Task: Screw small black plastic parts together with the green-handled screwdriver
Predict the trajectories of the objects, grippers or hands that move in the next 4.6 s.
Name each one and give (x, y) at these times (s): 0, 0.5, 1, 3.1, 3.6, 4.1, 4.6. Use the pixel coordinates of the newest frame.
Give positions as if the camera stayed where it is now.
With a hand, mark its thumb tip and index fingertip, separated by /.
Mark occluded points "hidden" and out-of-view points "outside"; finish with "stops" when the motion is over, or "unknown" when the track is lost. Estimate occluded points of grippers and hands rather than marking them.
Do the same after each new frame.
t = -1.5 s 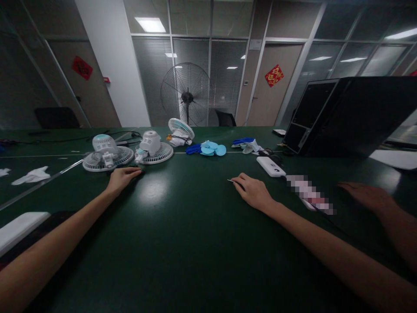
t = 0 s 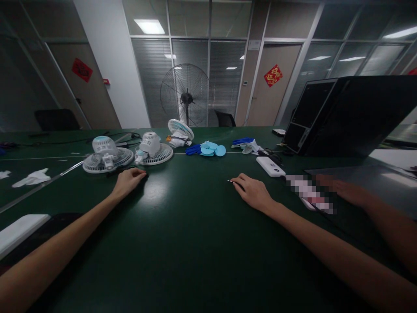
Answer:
small screwdriver: (236, 183) (227, 207) (223, 211) (221, 207) stops
small black plastic housing: (144, 177) (197, 213) (197, 213) (148, 177) stops
left hand: (146, 175)/(146, 176) (202, 217)/(207, 210) (201, 216)/(204, 213) (144, 175)/(142, 175) (139, 167)/(139, 168) (147, 173)/(145, 171) (149, 177)/(150, 174)
right hand: (234, 184)/(231, 181) (222, 212)/(218, 208) (218, 215)/(214, 212) (216, 212)/(211, 207) stops

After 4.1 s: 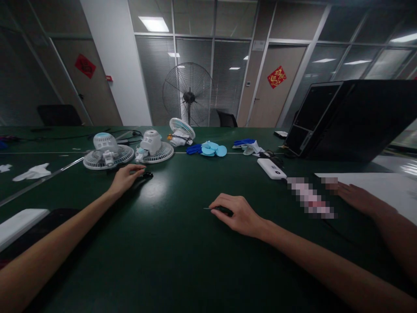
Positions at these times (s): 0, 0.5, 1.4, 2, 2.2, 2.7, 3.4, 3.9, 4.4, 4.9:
small black plastic housing: (147, 176) (148, 176) (165, 184) (198, 213) (196, 213) (197, 212) (168, 182) (138, 171) stops
left hand: (147, 171)/(146, 169) (149, 175)/(150, 173) (167, 183)/(168, 182) (199, 217)/(204, 211) (198, 216)/(203, 210) (199, 218)/(204, 208) (168, 184)/(169, 181) (137, 171)/(138, 170) (131, 168)/(134, 165) (131, 168)/(130, 166)
right hand: (215, 214)/(210, 209) (215, 215)/(210, 209) (215, 213)/(210, 209) (216, 215)/(212, 213) (215, 215)/(210, 214) (213, 216)/(207, 213) (217, 206)/(211, 201) stops

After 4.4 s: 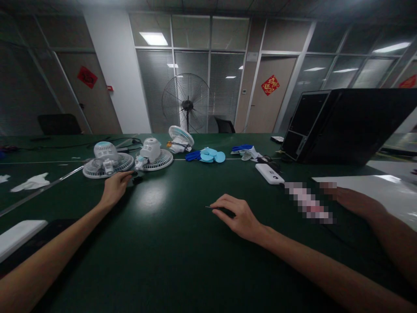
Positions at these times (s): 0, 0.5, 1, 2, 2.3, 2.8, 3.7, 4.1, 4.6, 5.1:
small black plastic housing: (137, 180) (137, 180) (137, 180) (137, 180) (138, 180) (137, 180) (137, 180) (139, 180) (139, 180) (171, 192)
left hand: (131, 176)/(134, 173) (131, 176)/(130, 174) (133, 177)/(132, 175) (137, 179)/(136, 178) (137, 179)/(135, 179) (136, 179)/(135, 179) (137, 180)/(139, 178) (138, 181)/(140, 178) (139, 180)/(139, 179) (170, 192)/(175, 191)

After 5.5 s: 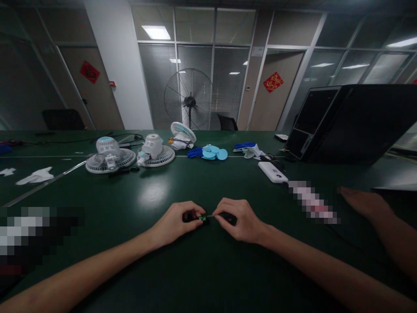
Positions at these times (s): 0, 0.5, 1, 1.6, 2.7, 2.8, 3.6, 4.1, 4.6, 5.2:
small black plastic housing: (200, 219) (196, 218) (198, 216) (200, 218) (142, 176) stops
left hand: (201, 222)/(206, 218) (200, 222)/(203, 219) (201, 221)/(204, 216) (201, 222)/(202, 219) (190, 222)/(193, 211) (192, 231)/(195, 218) (163, 180)/(161, 178) (147, 179)/(149, 173) (141, 175)/(144, 170) (143, 176)/(145, 173)
right hand: (218, 219)/(214, 218) (217, 220)/(212, 220) (217, 214)/(211, 211) stops

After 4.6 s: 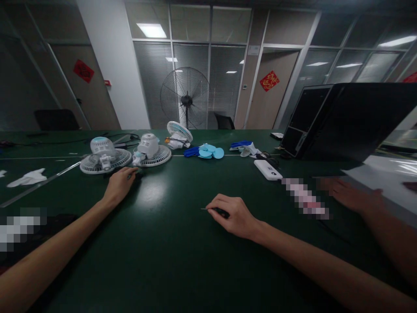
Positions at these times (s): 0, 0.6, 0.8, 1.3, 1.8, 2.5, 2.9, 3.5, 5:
small black plastic housing: (137, 176) (138, 177) (138, 177) (138, 178) (155, 189) (198, 218) (197, 217) (195, 216) (148, 179)
tiny green insert: hidden hidden hidden hidden hidden (197, 216) (196, 216) (193, 214) (184, 218)

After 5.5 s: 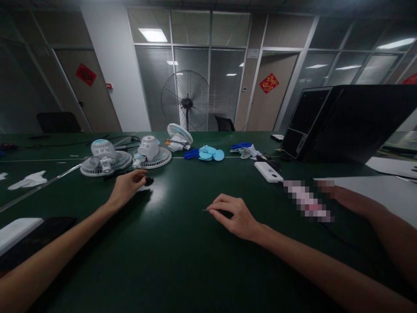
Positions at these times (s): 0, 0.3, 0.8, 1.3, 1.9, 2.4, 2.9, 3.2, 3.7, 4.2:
small black plastic housing: (149, 181) (149, 182) (149, 181) (150, 181) (150, 181) (184, 203) (193, 217) (193, 218) (196, 218) (162, 187)
left hand: (150, 179)/(149, 175) (148, 180)/(150, 175) (147, 180)/(150, 176) (147, 180)/(149, 176) (148, 181)/(150, 178) (185, 205)/(190, 194) (193, 222)/(200, 207) (193, 223)/(200, 208) (192, 225)/(202, 214) (159, 189)/(166, 185)

